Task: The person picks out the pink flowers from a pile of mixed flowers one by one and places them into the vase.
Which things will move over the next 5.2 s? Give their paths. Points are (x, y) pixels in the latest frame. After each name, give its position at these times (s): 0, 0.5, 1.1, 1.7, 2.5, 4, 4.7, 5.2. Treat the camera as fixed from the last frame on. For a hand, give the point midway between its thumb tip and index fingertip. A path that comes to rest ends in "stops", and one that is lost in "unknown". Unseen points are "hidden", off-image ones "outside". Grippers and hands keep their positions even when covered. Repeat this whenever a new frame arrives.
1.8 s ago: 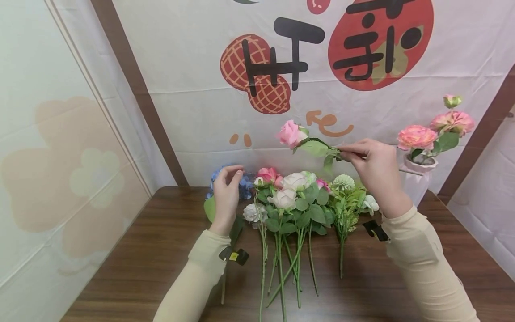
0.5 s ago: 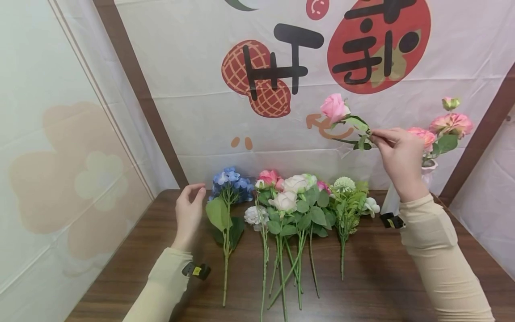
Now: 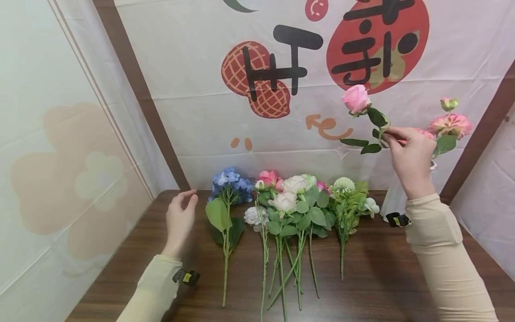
light pink rose: (356, 99) (380, 95) (398, 105) (409, 111) (417, 117) (417, 121) (417, 122) (413, 123)
left hand: (185, 193) (184, 197) (181, 198) (176, 202) stops
right hand: (373, 130) (393, 131) (400, 142) (405, 150) (405, 154) (403, 156) (400, 156) (396, 157)

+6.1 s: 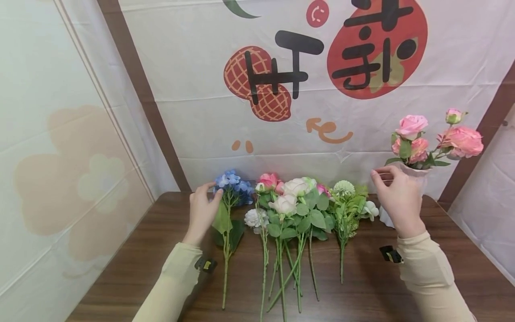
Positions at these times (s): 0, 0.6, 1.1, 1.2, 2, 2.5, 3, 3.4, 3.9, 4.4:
deep pink rose: (270, 181) (270, 181) (270, 181) (270, 181) (270, 181) (269, 181) (265, 178) (262, 176) (259, 172) (255, 165)
pink tulip: (280, 188) (280, 188) (280, 188) (280, 188) (280, 188) (280, 188) (279, 183) (276, 181) (274, 177) (270, 169)
left hand: (209, 186) (230, 182) (246, 183) (249, 184) (264, 196) (266, 197) (261, 195) (258, 191) (255, 186) (252, 180)
right hand: (363, 170) (340, 179) (333, 182) stops

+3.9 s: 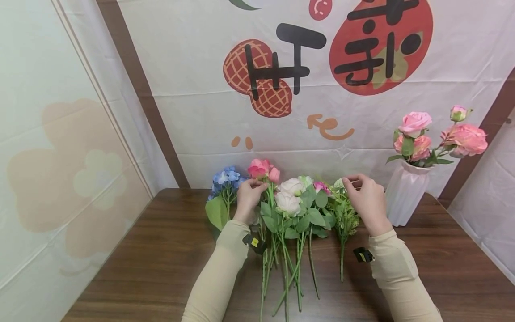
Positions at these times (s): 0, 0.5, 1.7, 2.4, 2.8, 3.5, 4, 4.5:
deep pink rose: (259, 169) (255, 162) (239, 150) (247, 150) (248, 147) (246, 140) (241, 147) (218, 147)
pink tulip: (274, 174) (270, 166) (257, 155) (274, 157) (274, 157) (274, 158) (264, 153) (247, 167)
cream white rose: (288, 203) (286, 201) (274, 211) (275, 212) (270, 213) stops
left hand: (255, 183) (252, 177) (239, 171) (246, 169) (246, 168) (245, 159) (244, 163) (223, 161)
right hand: (334, 178) (335, 178) (332, 180) (306, 191) (301, 192) (274, 205) (264, 216) (273, 218)

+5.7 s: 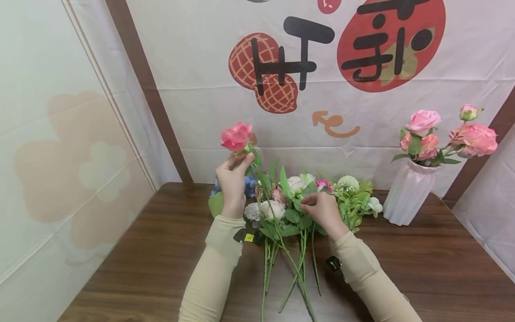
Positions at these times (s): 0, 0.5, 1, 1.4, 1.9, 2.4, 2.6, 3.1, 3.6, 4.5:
deep pink rose: (237, 137) (244, 137) (251, 141) (256, 144) (257, 147) (260, 151) (262, 152) (266, 153) (283, 154) (319, 130)
left hand: (241, 153) (250, 155) (261, 159) (266, 161) (269, 161) (273, 165) (274, 165) (277, 167) (256, 173) (227, 182)
right hand: (290, 204) (295, 184) (295, 180) (288, 180) (288, 178) (288, 179) (288, 179) (294, 179) (315, 171) (355, 145)

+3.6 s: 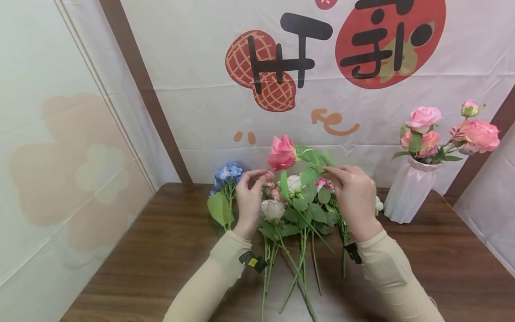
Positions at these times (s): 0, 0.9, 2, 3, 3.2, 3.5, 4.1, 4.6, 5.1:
deep pink rose: (282, 153) (318, 129) (381, 92) (407, 87) (409, 91) (405, 102) (405, 113) (393, 114) (403, 111)
left hand: (254, 173) (226, 182) (217, 184) (212, 187) (209, 188) (207, 189) (204, 193) (199, 198) (188, 200)
right hand: (314, 171) (354, 143) (403, 120) (411, 123) (411, 130) (412, 138) (411, 143) (403, 138) (411, 134)

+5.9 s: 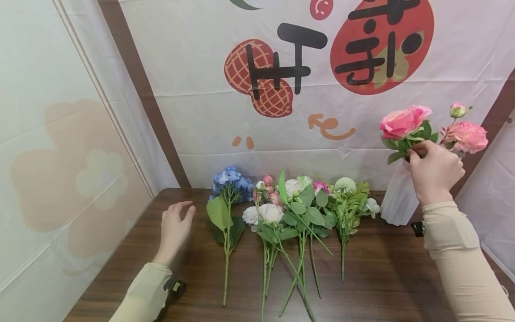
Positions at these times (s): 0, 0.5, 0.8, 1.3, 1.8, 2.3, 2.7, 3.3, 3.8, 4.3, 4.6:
deep pink rose: (401, 123) (395, 130) (403, 129) (402, 133) stops
left hand: (182, 204) (182, 204) (180, 205) (175, 206) (176, 205) (195, 196) (214, 188) (240, 185) (257, 186) (265, 187) (268, 184)
right hand: (402, 145) (398, 149) (400, 149) (401, 152) (402, 154) (411, 154) (386, 164) (347, 175) (335, 180) (328, 180) (329, 180)

